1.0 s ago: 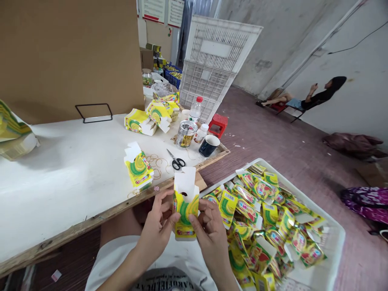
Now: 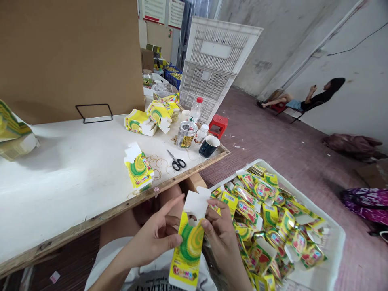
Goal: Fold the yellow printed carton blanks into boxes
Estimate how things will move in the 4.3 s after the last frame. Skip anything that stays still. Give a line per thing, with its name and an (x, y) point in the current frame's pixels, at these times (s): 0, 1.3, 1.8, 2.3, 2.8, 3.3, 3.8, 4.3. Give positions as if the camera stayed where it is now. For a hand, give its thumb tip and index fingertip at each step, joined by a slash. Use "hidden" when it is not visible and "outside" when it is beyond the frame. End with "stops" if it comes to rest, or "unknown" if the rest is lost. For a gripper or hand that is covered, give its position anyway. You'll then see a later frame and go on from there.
yellow printed carton: (189, 243) (186, 228) (244, 234) (267, 269) stops
yellow printed carton: (139, 168) (139, 168) (138, 167) (184, 201) (179, 229) (180, 237) (178, 223) (184, 221)
left hand: (186, 240)/(186, 199) (185, 225)/(186, 204) (151, 189)/(149, 174) (155, 216)/(171, 208) (174, 224)/(186, 208) (179, 223)/(188, 218) (179, 214)/(185, 210) (180, 223)/(176, 198)
right hand: (202, 216)/(202, 200) (194, 216)/(193, 205) (248, 217)/(247, 215) (202, 205)/(191, 208) (183, 223)/(183, 223) (191, 226)/(192, 210) (188, 221)/(186, 213) (192, 222)/(192, 204)

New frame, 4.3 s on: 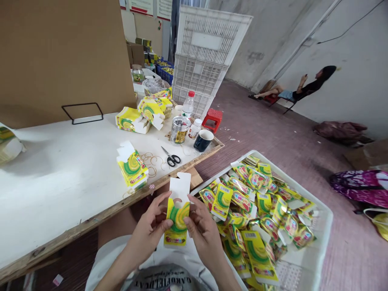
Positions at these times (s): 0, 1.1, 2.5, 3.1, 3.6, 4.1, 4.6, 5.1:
yellow printed carton: (178, 216) (177, 228) hidden hidden hidden hidden hidden hidden
yellow printed carton: (132, 166) (132, 166) (137, 168) (175, 209) (174, 214) (181, 231) (185, 237) (183, 229)
left hand: (174, 219)/(171, 194) (176, 225)/(182, 200) (129, 192)/(134, 181) (165, 214)/(168, 192) (172, 206)/(180, 204) (179, 224)/(180, 205) (183, 230)/(187, 206) (181, 228)/(187, 203)
right hand: (187, 216)/(186, 199) (184, 219)/(185, 205) (190, 206)/(185, 214) (186, 210)/(184, 210) (180, 217)/(179, 219) (190, 218)/(189, 205) (201, 210)/(195, 201) (185, 219)/(188, 205)

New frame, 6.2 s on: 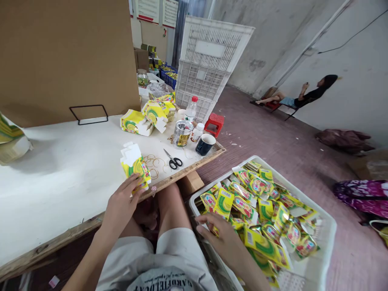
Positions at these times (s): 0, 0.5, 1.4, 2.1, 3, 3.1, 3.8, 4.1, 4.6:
yellow printed carton: (137, 170) (176, 198) (176, 222) (174, 238) (199, 235) (204, 249) (197, 233) (196, 233) (214, 229)
left hand: (142, 186)/(143, 178) (169, 232)/(184, 227) (174, 226)/(183, 212) (179, 228)/(189, 226) (184, 230)/(185, 208) (186, 239)/(188, 221) (187, 228)/(192, 211) (189, 228)/(189, 209) (187, 219)/(187, 202)
right hand: (200, 226)/(196, 225) (187, 204)/(183, 203) (182, 219)/(182, 217) (191, 218)/(188, 220) (198, 226)/(192, 218) (201, 225)/(193, 231) (196, 222)/(193, 210) (192, 225)/(192, 207) (219, 214)/(217, 211)

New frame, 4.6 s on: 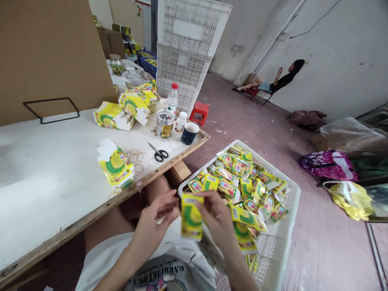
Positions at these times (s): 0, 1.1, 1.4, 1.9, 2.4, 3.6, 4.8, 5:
yellow printed carton: (116, 164) (163, 211) (163, 205) (171, 210) (177, 228) (178, 222) hidden hidden
left hand: (171, 209)/(172, 192) (160, 211)/(169, 196) (167, 209)/(168, 197) (168, 209)/(165, 189) (175, 219)/(175, 195) (178, 216)/(178, 199) (128, 185)/(126, 173) (126, 186)/(124, 174)
right hand: (203, 199)/(201, 196) (176, 207)/(173, 205) (170, 212)/(172, 208) (178, 211)/(179, 190) (195, 200)/(187, 196) (183, 207)/(181, 196) (209, 198)/(205, 199) (185, 199)/(180, 200)

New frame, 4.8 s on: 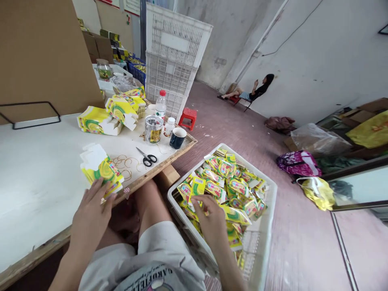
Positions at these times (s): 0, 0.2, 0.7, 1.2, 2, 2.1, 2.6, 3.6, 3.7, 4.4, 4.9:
yellow printed carton: (103, 171) (106, 177) (161, 188) (150, 217) (160, 223) (161, 232) (163, 227) (163, 226) (166, 228) hidden hidden
yellow printed carton: hidden hidden (101, 171) (101, 171) (101, 171) (101, 171) (101, 171) (101, 171) (101, 171) (104, 173) (159, 204)
left hand: (115, 192)/(112, 179) (112, 193)/(111, 180) (140, 229)/(153, 219) (146, 222)/(158, 207) (155, 218)/(158, 200) (156, 223)/(161, 205) (158, 219)/(159, 198) (160, 217)/(158, 201) (162, 218)/(161, 203) (98, 190)/(101, 182) (144, 217)/(145, 196)
right hand: (195, 199)/(192, 200) (172, 202)/(168, 203) (165, 195)/(159, 196) (158, 212)/(159, 208) (168, 210)/(164, 201) (170, 209)/(164, 212) (183, 205)/(174, 198) (169, 209)/(166, 200) (173, 207)/(169, 202) (171, 209)/(169, 206) (168, 205)/(169, 200)

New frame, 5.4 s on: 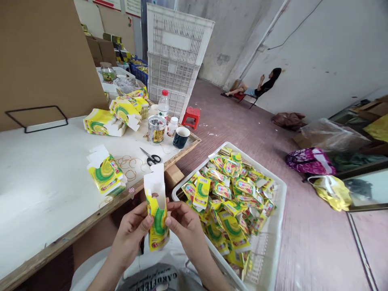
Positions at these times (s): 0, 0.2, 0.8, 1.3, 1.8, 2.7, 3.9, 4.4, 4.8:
yellow printed carton: (157, 213) (157, 212) (164, 215) (168, 232) (166, 227) (182, 217) hidden hidden hidden
yellow printed carton: (107, 171) (107, 171) (107, 171) (107, 171) (107, 171) (107, 171) (145, 189) (152, 226) (153, 218)
left hand: (155, 215)/(162, 199) (158, 214)/(162, 201) (159, 219)/(156, 194) (164, 228)/(161, 197) (162, 222)/(166, 202) (166, 218)/(164, 196) (117, 212)/(126, 199) (143, 217)/(158, 205) (155, 214)/(160, 202)
right hand: (166, 216)/(166, 209) (162, 215)/(165, 211) (171, 214)/(172, 196) (179, 205)/(178, 194) (171, 217)/(168, 201) (189, 204)/(188, 194) (173, 203)/(161, 209) (161, 219)/(165, 211) (163, 214)/(164, 214)

